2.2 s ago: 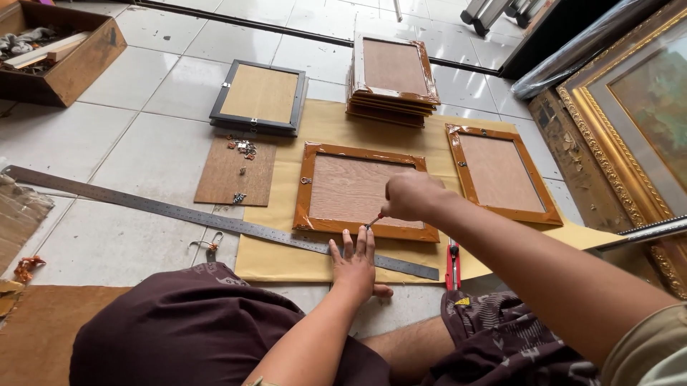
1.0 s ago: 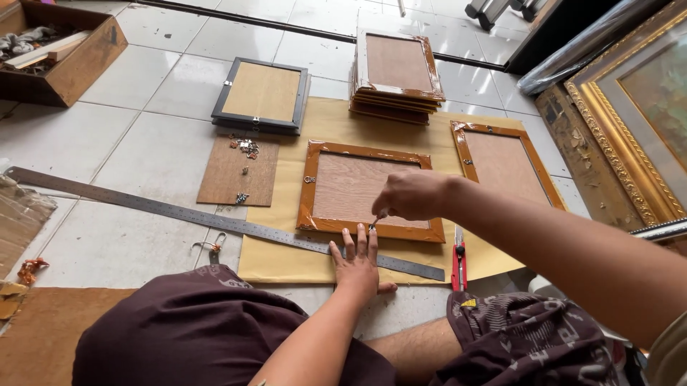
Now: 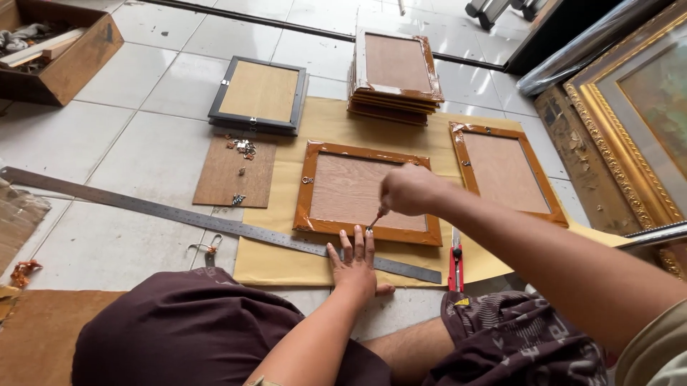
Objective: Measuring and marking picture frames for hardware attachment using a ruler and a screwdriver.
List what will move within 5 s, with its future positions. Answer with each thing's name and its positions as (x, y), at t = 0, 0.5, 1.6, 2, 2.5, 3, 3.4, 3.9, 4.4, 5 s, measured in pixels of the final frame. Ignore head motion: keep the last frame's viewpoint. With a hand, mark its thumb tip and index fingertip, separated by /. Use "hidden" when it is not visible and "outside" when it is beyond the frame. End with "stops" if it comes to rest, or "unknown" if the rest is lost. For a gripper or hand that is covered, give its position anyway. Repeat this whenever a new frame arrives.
red and clear-handled screwdriver: (381, 212) (385, 217) (377, 218) (391, 217) (379, 218) (464, 202) (463, 232) (468, 239) stops
brown picture frame with metal hangers: (365, 190) (367, 192) (368, 192) (369, 195) (368, 196) (378, 196) (373, 197) (372, 196) (366, 203) (377, 164)
left hand: (392, 289)/(368, 234) (386, 294)/(370, 238) (386, 302)/(373, 242) (390, 294)/(374, 241) (397, 298)/(375, 242) (373, 229)/(367, 202) (326, 227)/(304, 197) (316, 216)/(285, 205) (295, 194)/(281, 205) (309, 170)/(316, 178)
right hand: (377, 210)/(377, 211) (404, 211)/(388, 218) (375, 214)/(368, 204) (401, 214)/(389, 204) (368, 206)/(370, 210) (469, 216)/(466, 205) (466, 252)/(469, 236) (425, 226)/(436, 211) (435, 212)/(423, 219) (427, 208)/(417, 208)

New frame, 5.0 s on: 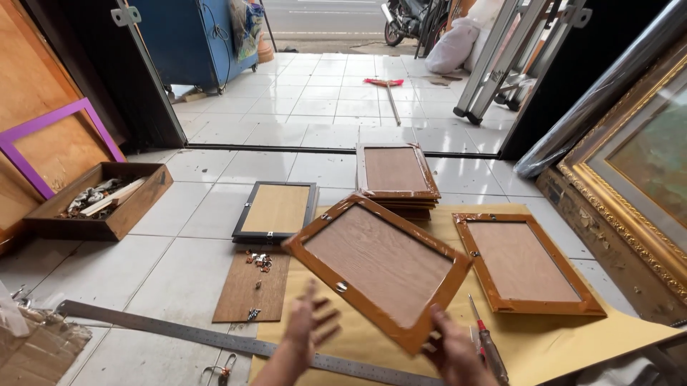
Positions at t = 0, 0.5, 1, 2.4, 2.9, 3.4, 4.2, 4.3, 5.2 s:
brown picture frame with metal hangers: (378, 265) (373, 269) (378, 242) (521, 259) stops
left hand: (309, 281)/(320, 286) (326, 288)/(335, 309) (352, 266)/(336, 267) (495, 281)/(468, 262) (488, 282)/(464, 263) (492, 276)/(461, 262) (318, 359)/(297, 310) (331, 368)/(316, 328) (316, 312)/(318, 317)
right hand: (433, 307)/(424, 306) (393, 321)/(381, 340) (421, 291)/(412, 297) (571, 290)/(567, 310) (561, 286)/(564, 309) (553, 289)/(566, 316) (459, 355)/(451, 352) (483, 366)/(457, 364) (465, 340)/(443, 338)

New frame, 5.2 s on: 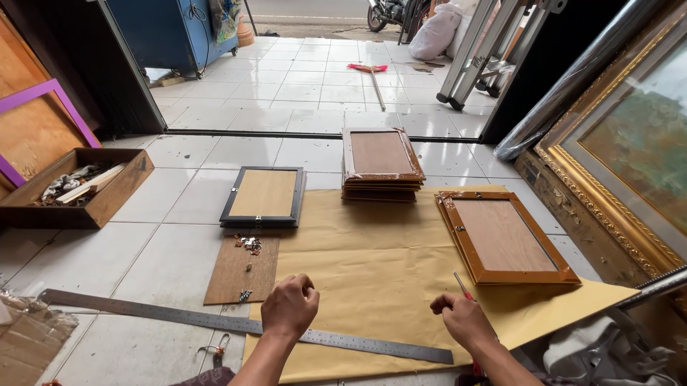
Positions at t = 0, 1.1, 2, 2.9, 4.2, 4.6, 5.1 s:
brown picture frame with plywood backing: (381, 153) (379, 150) (377, 155) (359, 271) (373, 286) (385, 247) (371, 261)
left hand: (308, 290)/(310, 295) (328, 301)/(312, 303) (322, 268)/(312, 278) (270, 268)/(248, 283) (302, 254)/(310, 278) (294, 259)/(311, 274) (300, 299)/(300, 279)
right hand: (451, 311)/(431, 310) (379, 177)/(378, 179) (397, 174)/(402, 179) (430, 287)/(420, 287) (446, 264)/(434, 265) (422, 280)/(413, 287) (392, 293)/(390, 296)

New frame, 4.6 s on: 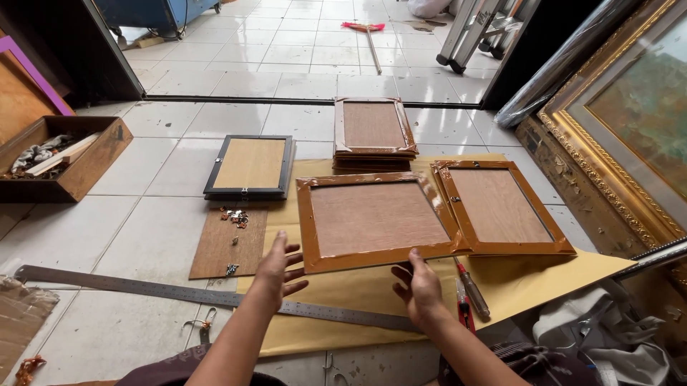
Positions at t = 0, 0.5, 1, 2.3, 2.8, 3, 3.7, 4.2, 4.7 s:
brown picture frame with plywood backing: (378, 218) (363, 232) (360, 237) stops
long steel ruler: (222, 298) (222, 298) (222, 298) (215, 303) (214, 302) (210, 301) (221, 280) stops
left hand: (282, 232)/(301, 246) (291, 271)/(291, 251) (294, 273)/(302, 269) (315, 326)/(321, 302) (324, 321)/(318, 304) (320, 322)/(319, 306) (293, 284)/(285, 270) (293, 284)/(290, 271) (274, 284)/(289, 276)
right hand: (415, 252)/(406, 258) (385, 264)/(382, 267) (388, 275)/(371, 289) (379, 327)/(372, 314) (381, 318)/(373, 315) (377, 317)/(370, 317) (424, 260)/(432, 249) (435, 271)/(435, 261) (441, 276)/(440, 265)

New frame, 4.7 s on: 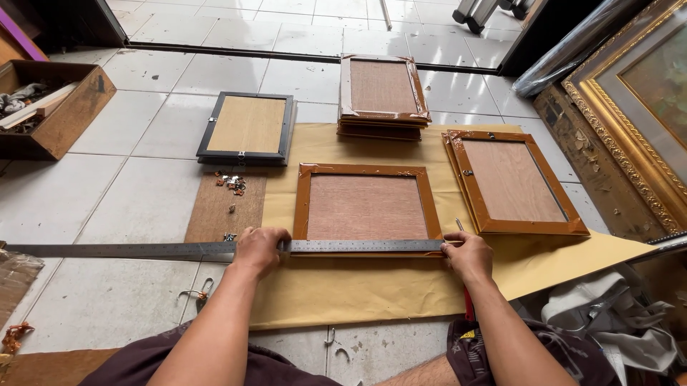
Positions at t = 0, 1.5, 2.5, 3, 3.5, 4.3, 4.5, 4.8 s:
red and clear-handled screwdriver: (460, 226) (460, 226) (460, 226) (477, 238) (474, 197) (482, 221) (450, 222) (411, 233)
left hand: (273, 252)/(288, 244) (276, 249)/(291, 239) (283, 247)/(294, 231) (303, 251)/(314, 233) (346, 298)/(339, 273) (343, 283)/(345, 246) stops
right hand: (447, 249)/(446, 238) (445, 243)/(444, 234) (477, 259)/(479, 243) (472, 246)/(487, 237) (499, 205)/(488, 211) (486, 204)/(483, 217) (464, 199)/(432, 207) (385, 237)/(391, 225)

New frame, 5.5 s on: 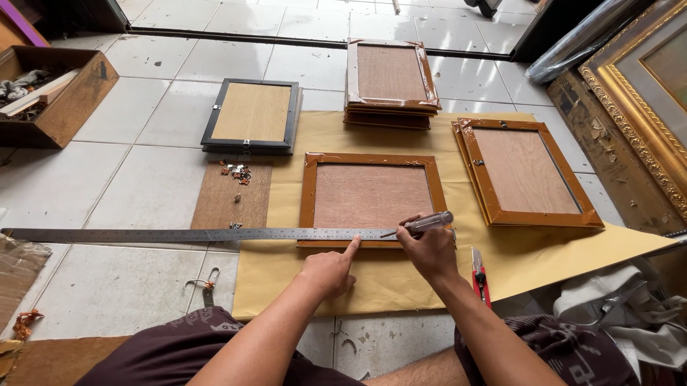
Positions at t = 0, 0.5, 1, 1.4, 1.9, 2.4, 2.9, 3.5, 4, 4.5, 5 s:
red and clear-handled screwdriver: (419, 224) (419, 225) (418, 224) (407, 228) (437, 213) (408, 224) (410, 223) (403, 229) (400, 230) (410, 226) (410, 227)
right hand: (397, 225)/(404, 228) (399, 226)/(406, 229) (398, 226)/(406, 231) (388, 236)/(388, 232) (419, 216)/(427, 225) (384, 219)/(390, 219) (391, 215)/(396, 231) (392, 226)/(392, 226) (389, 229)/(389, 228) (397, 222)/(399, 231) (398, 226)/(401, 228)

